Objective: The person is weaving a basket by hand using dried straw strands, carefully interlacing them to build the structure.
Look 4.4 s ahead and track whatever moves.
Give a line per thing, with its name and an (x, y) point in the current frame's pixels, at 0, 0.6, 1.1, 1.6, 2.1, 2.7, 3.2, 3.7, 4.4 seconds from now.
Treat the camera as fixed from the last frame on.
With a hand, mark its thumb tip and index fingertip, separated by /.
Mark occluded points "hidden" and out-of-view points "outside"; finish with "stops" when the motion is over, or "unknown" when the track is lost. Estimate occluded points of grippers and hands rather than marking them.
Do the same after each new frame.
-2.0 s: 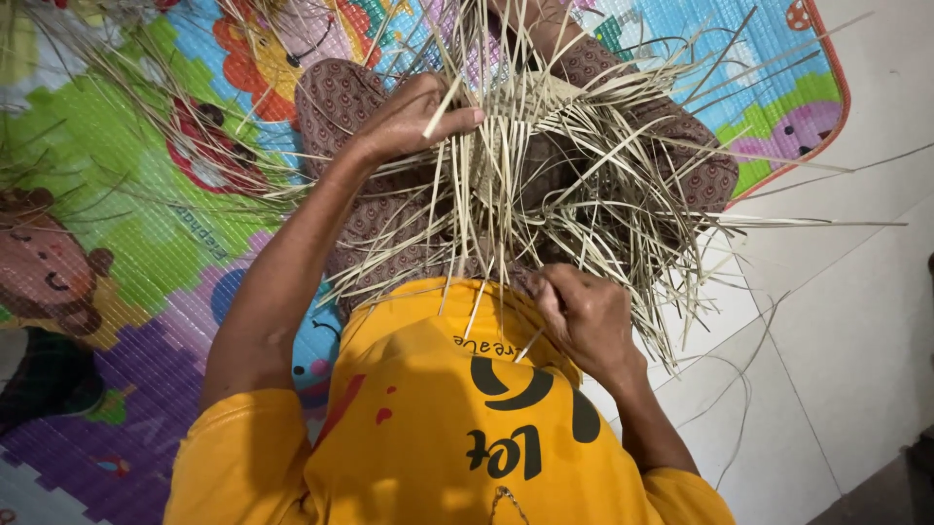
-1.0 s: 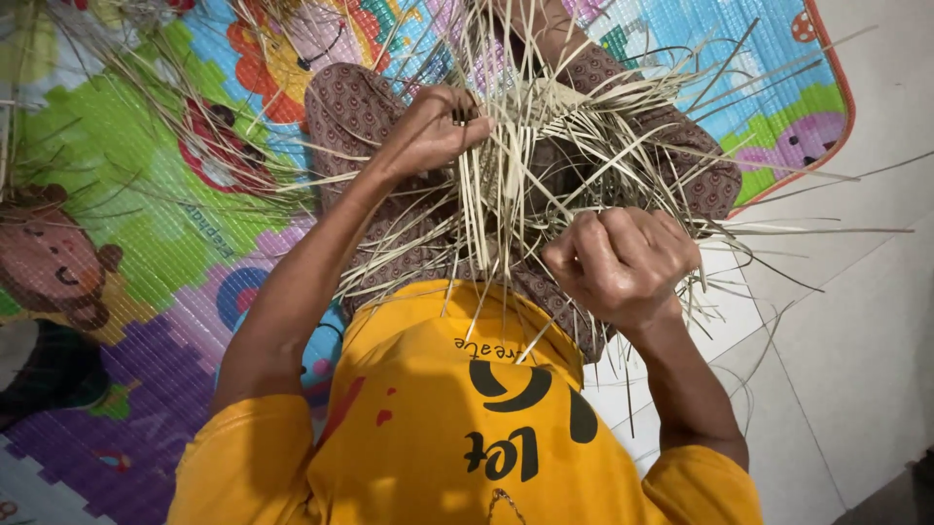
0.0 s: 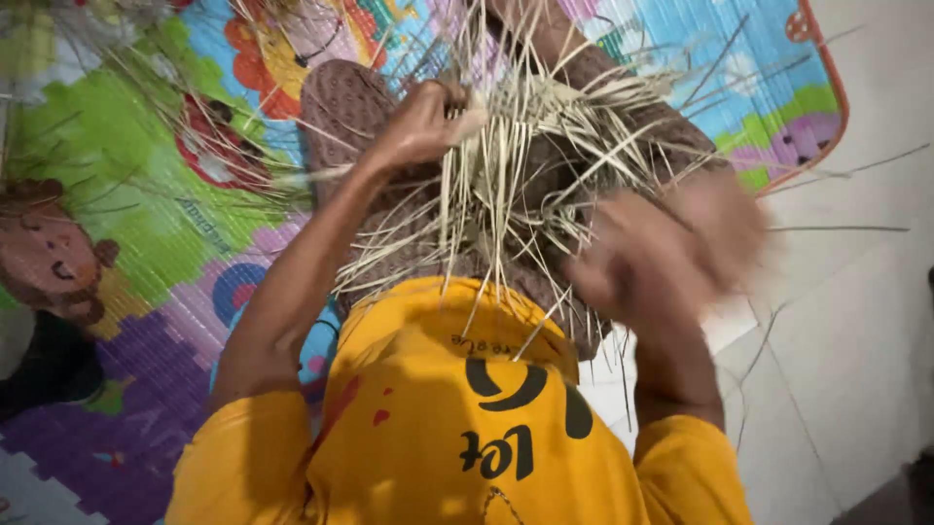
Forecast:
left hand: (488, 114)/(472, 117) (482, 61)/(438, 104) (449, 105)/(446, 120) (477, 132)/(452, 140) (455, 164)/(447, 152) (454, 209)/(448, 209) (376, 183)/(378, 179) (350, 155)/(344, 160) (344, 156)/(345, 153)
right hand: (601, 220)/(605, 233) (434, 266)/(415, 264) (585, 186)/(575, 170) (550, 182)/(546, 177) (518, 182)/(518, 180) (494, 205)/(492, 201) (809, 171)/(804, 170) unknown

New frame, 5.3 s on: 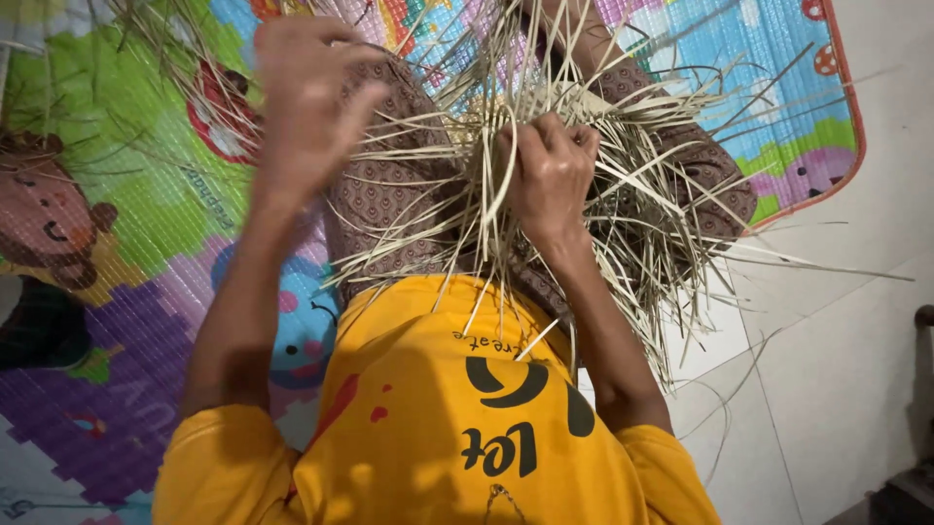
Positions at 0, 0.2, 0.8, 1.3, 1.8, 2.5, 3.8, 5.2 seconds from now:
left hand: (383, 87)/(382, 70) (466, 102)/(460, 99) (478, 112)/(474, 114) (480, 109)/(474, 110) (482, 121)/(472, 122) (481, 113)/(479, 112) (486, 116)/(484, 118) (480, 117)/(497, 104)
right hand: (502, 129)/(511, 130) (508, 121)/(521, 117) (504, 166)/(504, 168) (496, 184)/(499, 171) (504, 151)/(500, 140) (499, 105)/(504, 87) (492, 128)/(487, 129) (507, 85)/(506, 85)

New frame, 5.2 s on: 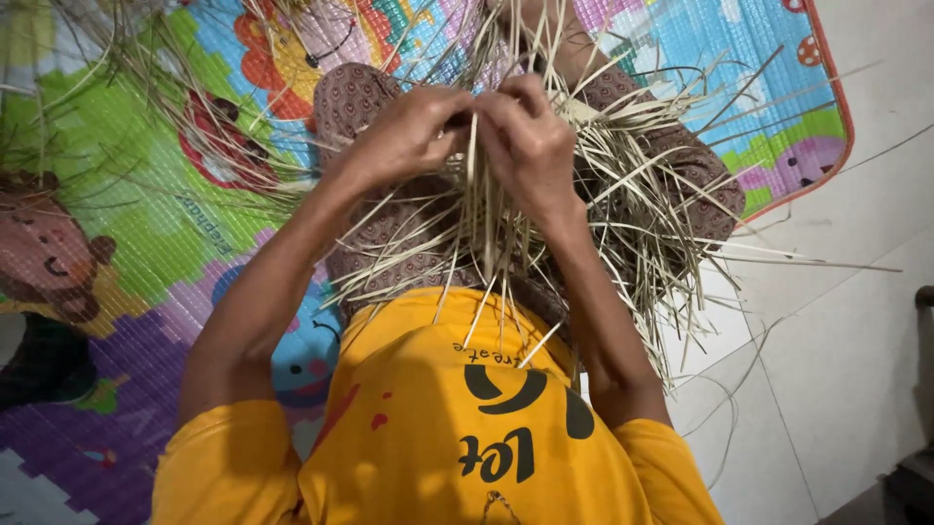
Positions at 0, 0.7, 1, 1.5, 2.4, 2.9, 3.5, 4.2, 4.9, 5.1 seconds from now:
left hand: (461, 129)/(476, 116) (462, 121)/(460, 118) (467, 121)/(457, 127) (467, 113)/(457, 121) (467, 116)/(457, 120) (466, 119)/(459, 128) (454, 100)/(441, 124) (448, 119)/(452, 125) stops
right hand: (482, 98)/(482, 98) (465, 163)/(477, 159) (468, 161)/(486, 162) (496, 197)/(505, 205) (543, 302)/(545, 316) (587, 279)/(597, 287) (498, 144)/(494, 128) (482, 138)/(479, 121) (485, 151)/(471, 132) (484, 150)/(471, 130)

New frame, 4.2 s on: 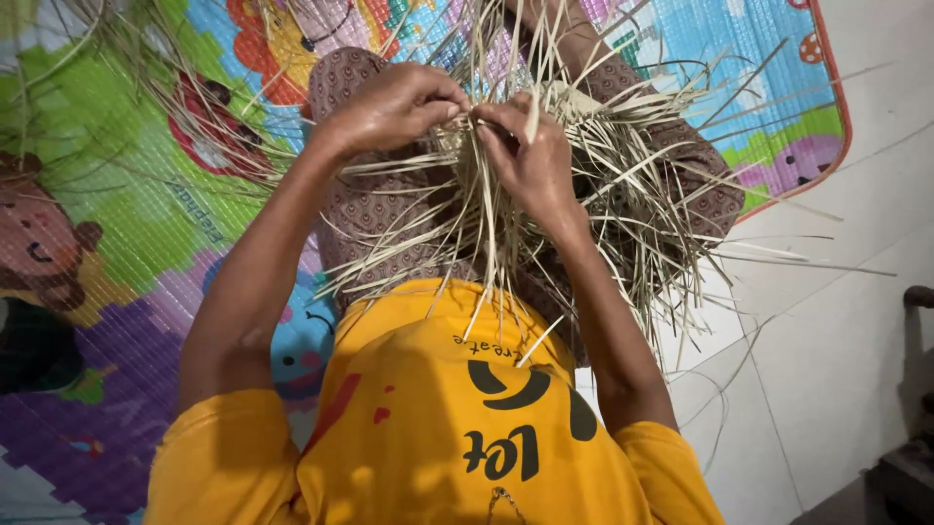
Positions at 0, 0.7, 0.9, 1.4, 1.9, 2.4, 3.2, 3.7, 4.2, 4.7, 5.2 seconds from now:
left hand: (451, 107)/(455, 114) (460, 107)/(446, 110) (456, 109)/(448, 112) (468, 108)/(462, 108) (471, 115)/(463, 115) (468, 108)/(460, 115) (457, 95)/(453, 99) (470, 101)/(450, 113) (470, 100)/(452, 117) (457, 119)/(453, 116) (456, 117)/(457, 113)
right hand: (485, 128)/(482, 110) (489, 141)/(474, 121) (487, 140)/(475, 119) (518, 132)/(507, 114) (459, 158)/(487, 138) (476, 151)/(484, 129) (551, 165)/(546, 157) (487, 166)/(479, 138) (480, 139)/(490, 144) (498, 121)/(496, 112) (502, 133)/(497, 127)

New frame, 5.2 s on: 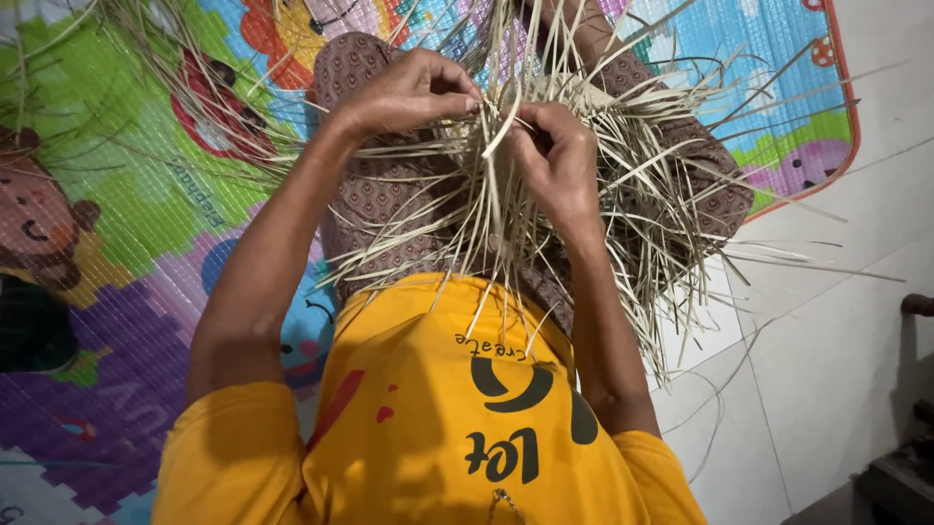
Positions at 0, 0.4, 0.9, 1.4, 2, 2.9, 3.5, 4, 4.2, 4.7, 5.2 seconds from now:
left hand: (470, 110)/(471, 105) (477, 106)/(471, 112) (469, 99)/(469, 88) (481, 222)/(476, 214) outside (486, 130)/(485, 64) (545, 127)/(519, 98) (539, 132)/(526, 109) (540, 130)/(528, 91) (533, 130)/(518, 118) (533, 129)/(515, 121)
right hand: (517, 129)/(512, 122) (497, 145)/(495, 136) (449, 209)/(470, 169) (509, 219)/(516, 168) (782, 244)/(780, 222) (595, 175)/(600, 160) (531, 188)/(535, 143) (567, 144)/(567, 137) (573, 130)/(573, 129) (569, 92)/(570, 96) (592, 15)/(591, 5)

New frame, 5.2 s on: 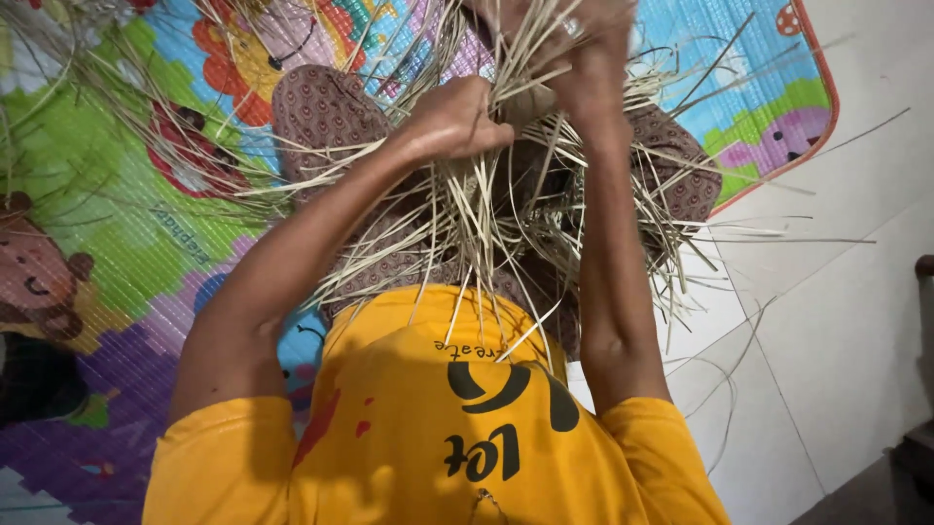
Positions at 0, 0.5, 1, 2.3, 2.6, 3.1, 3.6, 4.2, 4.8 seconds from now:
left hand: (498, 136)/(480, 131) (499, 131)/(490, 108) (502, 120)/(477, 117) (456, 80)/(463, 34) (442, 110)/(394, 31) (447, 137)/(434, 111) (422, 150)/(427, 151) (426, 126)/(413, 135) (418, 117)/(417, 131)
right hand: (532, 19)/(528, 10) (531, 126)/(529, 119) (520, 133)/(521, 115) (560, 184)/(564, 153) (512, 185)/(503, 163) (459, 212)/(465, 210) (369, 195)/(361, 158) (374, 173)/(338, 128) (473, 123)/(470, 121)

